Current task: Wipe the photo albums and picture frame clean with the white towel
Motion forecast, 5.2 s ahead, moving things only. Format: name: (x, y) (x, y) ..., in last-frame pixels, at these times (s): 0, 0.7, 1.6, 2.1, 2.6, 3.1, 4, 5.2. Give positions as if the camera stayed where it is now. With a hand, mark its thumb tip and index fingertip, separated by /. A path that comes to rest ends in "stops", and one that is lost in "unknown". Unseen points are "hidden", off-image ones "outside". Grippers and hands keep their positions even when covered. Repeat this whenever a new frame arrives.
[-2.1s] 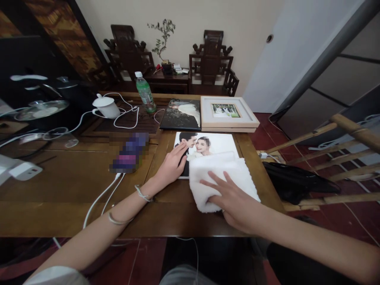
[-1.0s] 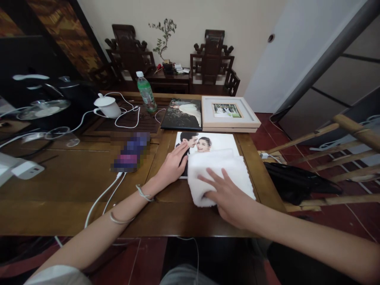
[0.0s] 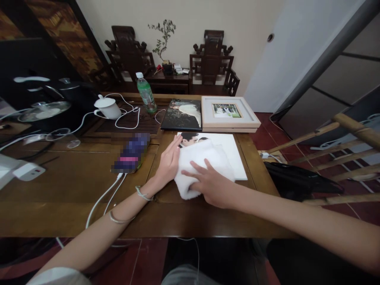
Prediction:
white towel: (203, 166) (213, 138) (238, 152) (236, 157) (229, 137) (231, 179) (221, 177) (221, 176)
left hand: (178, 147)/(185, 137) (190, 157)/(194, 147) (189, 157)/(193, 147) (189, 157)/(192, 147) (189, 157)/(192, 148) (189, 157)/(192, 147) (188, 157)/(193, 146) (187, 153)/(191, 142)
right hand: (206, 190)/(188, 190) (207, 149)/(194, 146) (249, 170)/(230, 166) (250, 175)/(230, 175) (239, 152)/(223, 152) (242, 203)/(218, 202) (223, 200)/(202, 195) (230, 197)/(210, 199)

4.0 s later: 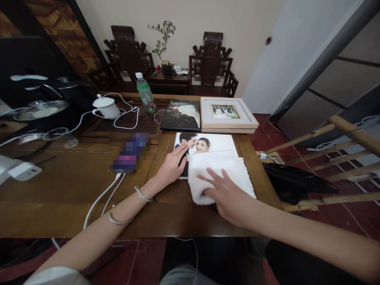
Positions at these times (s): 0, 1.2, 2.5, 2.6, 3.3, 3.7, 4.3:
white towel: (220, 177) (220, 176) (234, 149) (236, 165) (228, 138) (224, 172) (222, 141)
right hand: (222, 199)/(201, 194) (228, 196)/(208, 199) (241, 168)/(225, 165) (247, 190)/(229, 191) (231, 154)/(216, 149) (232, 195)/(214, 195) (222, 158)/(207, 153)

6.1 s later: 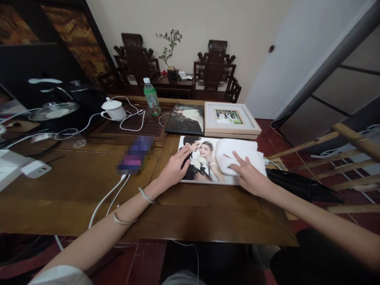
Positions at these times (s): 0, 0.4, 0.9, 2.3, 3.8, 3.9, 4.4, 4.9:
white towel: (239, 158) (227, 176) (198, 157) (273, 138) (238, 160) (242, 172) (236, 158) (237, 162)
left hand: (190, 160)/(194, 150) (189, 156)/(192, 144) (161, 144)/(164, 131) (186, 150)/(184, 150) (191, 164)/(194, 153) unknown
right hand: (244, 178)/(226, 172) (229, 200)/(212, 195) (182, 174)/(179, 168) (271, 154)/(269, 147) (241, 181)/(224, 177) (248, 197)/(229, 193) (241, 176)/(225, 174) (242, 184)/(226, 180)

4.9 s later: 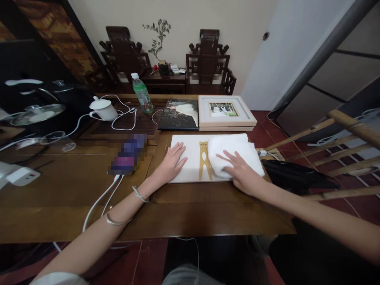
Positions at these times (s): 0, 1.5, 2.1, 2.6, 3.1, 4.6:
white towel: (233, 155) (235, 160) (237, 161) (232, 156) (215, 149) (217, 169)
right hand: (239, 176)/(222, 174) (242, 180)/(223, 178) (242, 183)/(225, 180) (239, 175)/(219, 170) (213, 167)/(198, 161) (218, 189)/(198, 186)

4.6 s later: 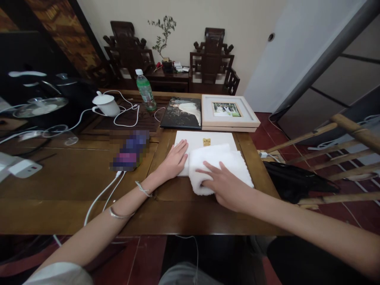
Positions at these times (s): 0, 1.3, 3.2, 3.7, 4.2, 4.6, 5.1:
white towel: (219, 169) (212, 145) (234, 139) (241, 167) (230, 135) (241, 170) (234, 142)
right hand: (219, 189)/(199, 185) (204, 160)/(193, 154) (233, 138)/(221, 136) (257, 184)/(239, 186) (235, 144)/(224, 144) (260, 189)/(240, 189) (240, 149)/(228, 149)

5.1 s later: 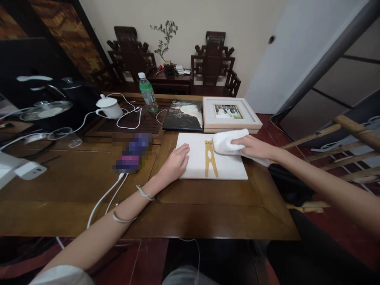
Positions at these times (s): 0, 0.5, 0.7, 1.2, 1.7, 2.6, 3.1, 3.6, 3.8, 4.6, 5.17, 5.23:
white towel: (236, 144) (238, 152) (246, 175) (234, 145) (225, 167) (218, 155) (215, 155) (215, 159) (219, 176) (202, 164) (208, 141) (204, 139)
right hand: (243, 151)/(231, 151) (248, 163)/(233, 165) (266, 196)/(246, 199) (239, 148)/(224, 146) (225, 189)/(206, 186) (214, 172)/(199, 167) (213, 169)/(200, 169) (207, 182)/(195, 176) (214, 202)/(198, 196) (206, 182)/(193, 190) (205, 140)/(199, 145) (201, 138)/(195, 142)

